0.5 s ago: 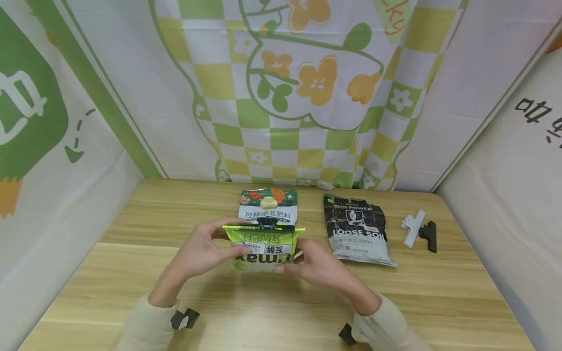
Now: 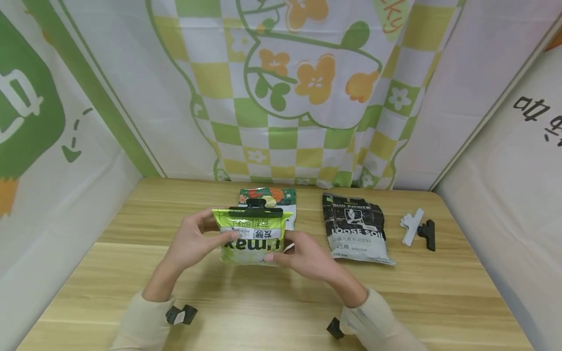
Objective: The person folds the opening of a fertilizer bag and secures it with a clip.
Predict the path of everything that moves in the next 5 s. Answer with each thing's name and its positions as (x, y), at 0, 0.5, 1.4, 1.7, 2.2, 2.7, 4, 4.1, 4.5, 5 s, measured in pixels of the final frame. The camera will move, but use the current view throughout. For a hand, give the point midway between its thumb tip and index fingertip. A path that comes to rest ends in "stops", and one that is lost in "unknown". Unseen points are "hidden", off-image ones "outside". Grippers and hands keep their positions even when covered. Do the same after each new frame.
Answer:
lime green Umax bag with black clip: (253, 237) (240, 227) (222, 217) (217, 216) (209, 215) (201, 217) stops
left hand: (231, 223) (220, 211) (197, 197) (191, 197) (185, 198) (178, 199) (177, 201) (177, 201) (177, 200) (173, 191)
right hand: (263, 251) (252, 244) (231, 231) (224, 230) (215, 230) (202, 233) (200, 227) (200, 227) (200, 227) (206, 219)

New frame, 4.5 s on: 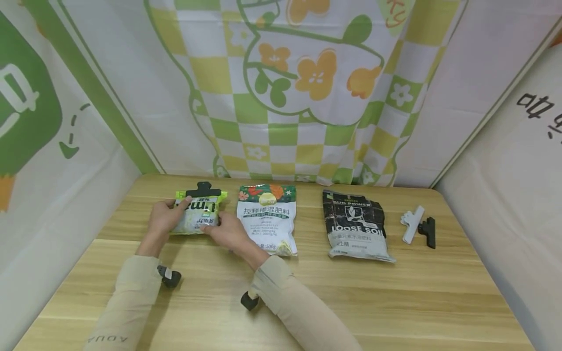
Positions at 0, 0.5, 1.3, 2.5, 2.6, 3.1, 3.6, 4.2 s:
left hand: (176, 197) (172, 188) (196, 181) (230, 198) (230, 199) (233, 200) (234, 200) (239, 204)
right hand: (200, 224) (205, 216) (228, 205) (273, 214) (275, 217) (284, 224) (278, 235) (278, 232)

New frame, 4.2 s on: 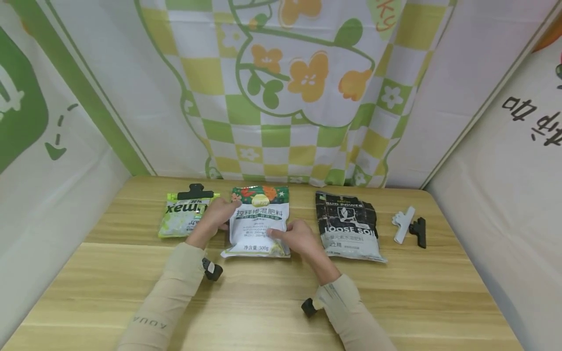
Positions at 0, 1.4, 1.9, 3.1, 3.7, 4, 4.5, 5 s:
white fertilizer bag with green floral top: (259, 221) (261, 221) (262, 220) (263, 235) (263, 247) (263, 255) (262, 260) (264, 263)
left hand: (231, 206) (236, 207) (235, 205) (238, 223) (236, 238) (236, 243) (234, 251) (239, 253)
right hand: (271, 233) (265, 233) (266, 234) (271, 249) (277, 258) (278, 262) (280, 269) (275, 249)

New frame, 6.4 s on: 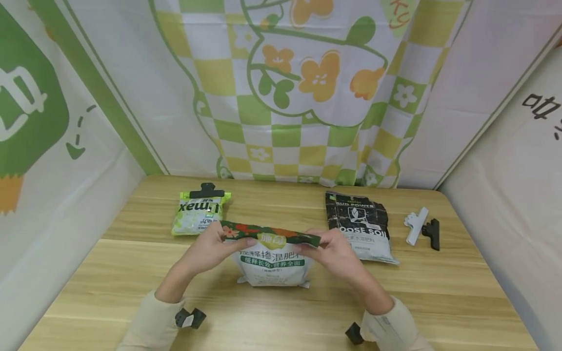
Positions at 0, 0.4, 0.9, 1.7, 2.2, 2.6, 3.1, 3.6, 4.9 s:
white fertilizer bag with green floral top: (272, 257) (273, 253) (273, 253) (273, 254) (273, 258) (273, 259) (272, 265) (274, 269) (285, 272)
left hand: (229, 245) (228, 240) (232, 243) (232, 243) (234, 245) (245, 224) (253, 246) (253, 258) (261, 265)
right hand: (285, 247) (312, 245) (306, 245) (307, 243) (305, 248) (294, 231) (285, 251) (288, 258) (300, 269)

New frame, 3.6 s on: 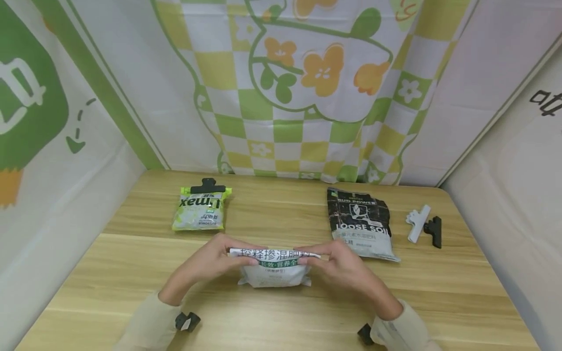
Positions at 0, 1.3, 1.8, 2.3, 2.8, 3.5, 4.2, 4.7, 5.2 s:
white fertilizer bag with green floral top: (275, 266) (286, 269) stops
right hand: (289, 255) (301, 266) (299, 264) (306, 263) (323, 261) (356, 245) (381, 232) (395, 217) (400, 214)

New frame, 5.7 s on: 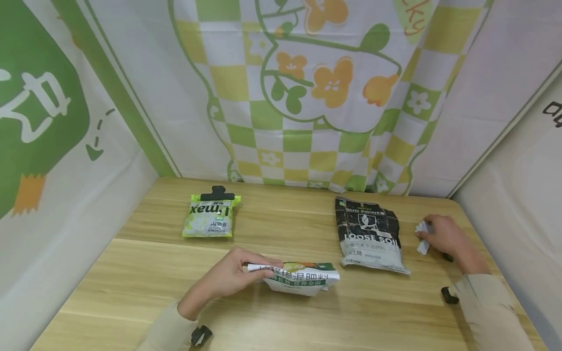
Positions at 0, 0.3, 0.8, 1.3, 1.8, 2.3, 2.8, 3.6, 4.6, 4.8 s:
white plastic bag clip: (424, 233) (421, 231) (415, 219) (395, 228) (382, 233) (365, 231) (349, 236) (314, 264) (296, 266) (294, 265)
right hand: (410, 226) (411, 223) (406, 213) (384, 221) (376, 231) (364, 230) (350, 240) (309, 266) (295, 275) (293, 273)

